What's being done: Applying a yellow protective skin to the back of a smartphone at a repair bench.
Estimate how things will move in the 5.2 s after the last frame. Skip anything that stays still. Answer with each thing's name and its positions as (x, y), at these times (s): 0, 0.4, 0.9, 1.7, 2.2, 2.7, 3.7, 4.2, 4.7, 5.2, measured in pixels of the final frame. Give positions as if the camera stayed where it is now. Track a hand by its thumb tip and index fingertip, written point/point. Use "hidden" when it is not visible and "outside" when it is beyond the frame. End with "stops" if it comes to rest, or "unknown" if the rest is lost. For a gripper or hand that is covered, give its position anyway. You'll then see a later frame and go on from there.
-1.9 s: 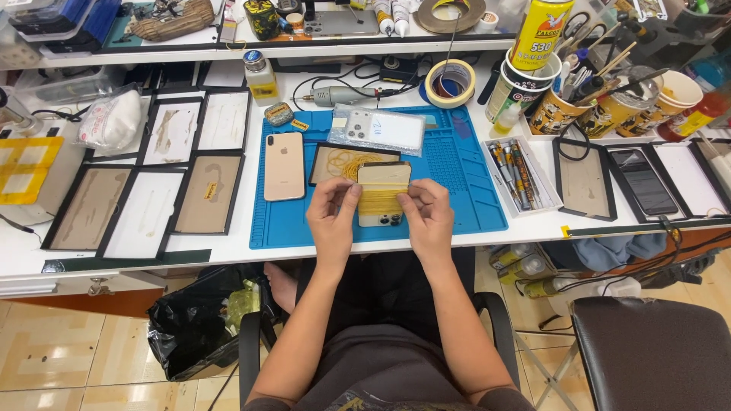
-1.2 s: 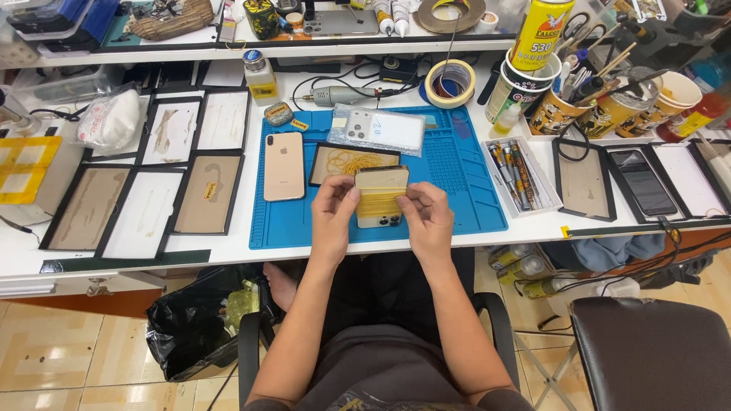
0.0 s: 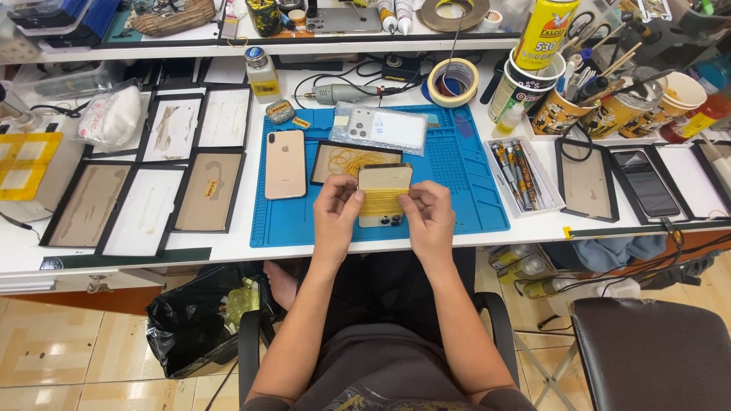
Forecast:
gold smartphone wrapped in yellow bands: (384, 195) (382, 195) (383, 194) (384, 194) (406, 185) (402, 202) (391, 231) (388, 245) (392, 233) (393, 221)
yellow rubber band: hidden hidden hidden hidden hidden hidden (382, 176) (382, 192) (375, 191) (383, 178)
left hand: (363, 187)/(360, 183) (361, 187)/(358, 183) (361, 184)/(363, 181) (372, 188)/(371, 182) (367, 168)/(366, 161) (368, 167)/(369, 165) (376, 179)/(375, 172) (379, 180)/(378, 173) (366, 188)/(364, 185) (372, 174)/(366, 185)
right hand: (403, 194)/(415, 188) (405, 193)/(414, 187) (404, 194)/(413, 183) (401, 193)/(403, 182) (405, 188)/(406, 176) (416, 188)/(406, 179) (395, 213)/(394, 175) (388, 228)/(380, 200) (395, 212)/(393, 194) (403, 198)/(403, 181)

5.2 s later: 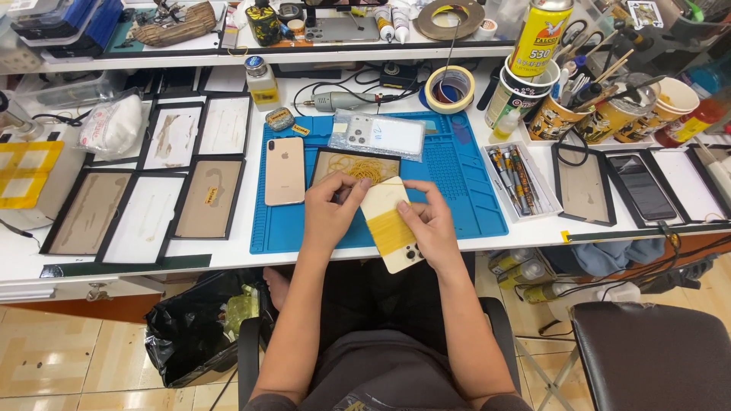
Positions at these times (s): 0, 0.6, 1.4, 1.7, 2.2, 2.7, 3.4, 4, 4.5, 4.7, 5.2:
gold smartphone wrapped in yellow bands: (392, 225) (405, 219) (406, 273) (403, 247) (384, 212) (390, 203) stops
yellow rubber band: (382, 183) (393, 192) (389, 246) (385, 218) (379, 188) (390, 186) (394, 184) (392, 185) (393, 185) (393, 185) (392, 195)
left hand: (371, 178)/(365, 190) (375, 183)/(362, 210) (391, 232)/(393, 231) (395, 212)/(397, 206) (356, 177)/(351, 171) (372, 188)/(358, 174) (369, 190)/(364, 184) (367, 190)/(361, 184) (368, 189)/(362, 186) (368, 188)/(361, 183) (372, 193)/(366, 182)
right hand: (401, 203)/(402, 185) (421, 195)/(421, 182) (397, 249)/(392, 240) (399, 218)/(398, 206) (393, 195)/(398, 178) (408, 194)/(415, 177) (407, 195)/(423, 178) (408, 193)/(424, 181) (409, 193)/(424, 182) (408, 193)/(423, 183) (409, 198)/(423, 188)

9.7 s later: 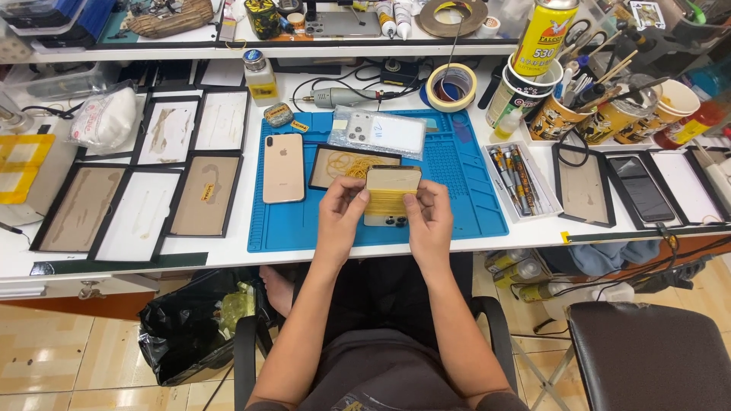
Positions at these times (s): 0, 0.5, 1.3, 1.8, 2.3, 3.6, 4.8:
gold smartphone wrapped in yellow bands: (391, 195) (391, 195) (391, 194) (390, 194) (392, 200) (389, 212) (387, 215)
left hand: (369, 186)/(369, 184) (374, 184)/(375, 180) (388, 189)/(387, 182) (378, 184)/(384, 186) (362, 176)/(355, 172) (354, 169)/(352, 173) (356, 176)/(352, 166)
right hand: (409, 194)/(413, 187) (411, 193)/(410, 186) (396, 192)/(397, 185) (387, 197)/(394, 175) (398, 195)/(401, 180) (402, 194)/(393, 192) (398, 198)/(391, 196)

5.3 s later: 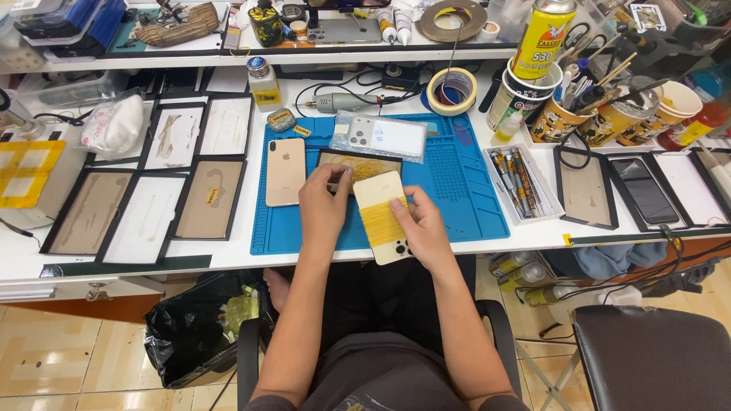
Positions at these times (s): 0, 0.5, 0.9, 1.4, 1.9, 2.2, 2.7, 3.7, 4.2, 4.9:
gold smartphone wrapped in yellow bands: (385, 217) (386, 217) (383, 241) (383, 248) (393, 224) (410, 223) (409, 265) (383, 248) (381, 233) (389, 221)
yellow rubber band: (346, 172) (349, 171) (374, 190) (375, 197) (384, 207) (389, 202) (376, 235) (368, 219) (370, 203) (383, 189)
left hand: (352, 171)/(350, 171) (353, 170)/(352, 169) (372, 183)/(371, 179) (373, 185)/(373, 180) (376, 209)/(370, 202) (376, 194)/(371, 193) (380, 206)/(359, 229) (371, 202)/(370, 215) (366, 181)/(356, 201) (367, 186)/(359, 170)
right hand: (394, 202)/(388, 200) (395, 200)/(388, 190) (386, 222)/(377, 198) (384, 230)/(374, 208) (401, 198)/(400, 185) (425, 199)/(421, 189) (414, 241)/(412, 224) (379, 222)/(372, 202) (386, 206)/(383, 191) (400, 199)/(400, 183)

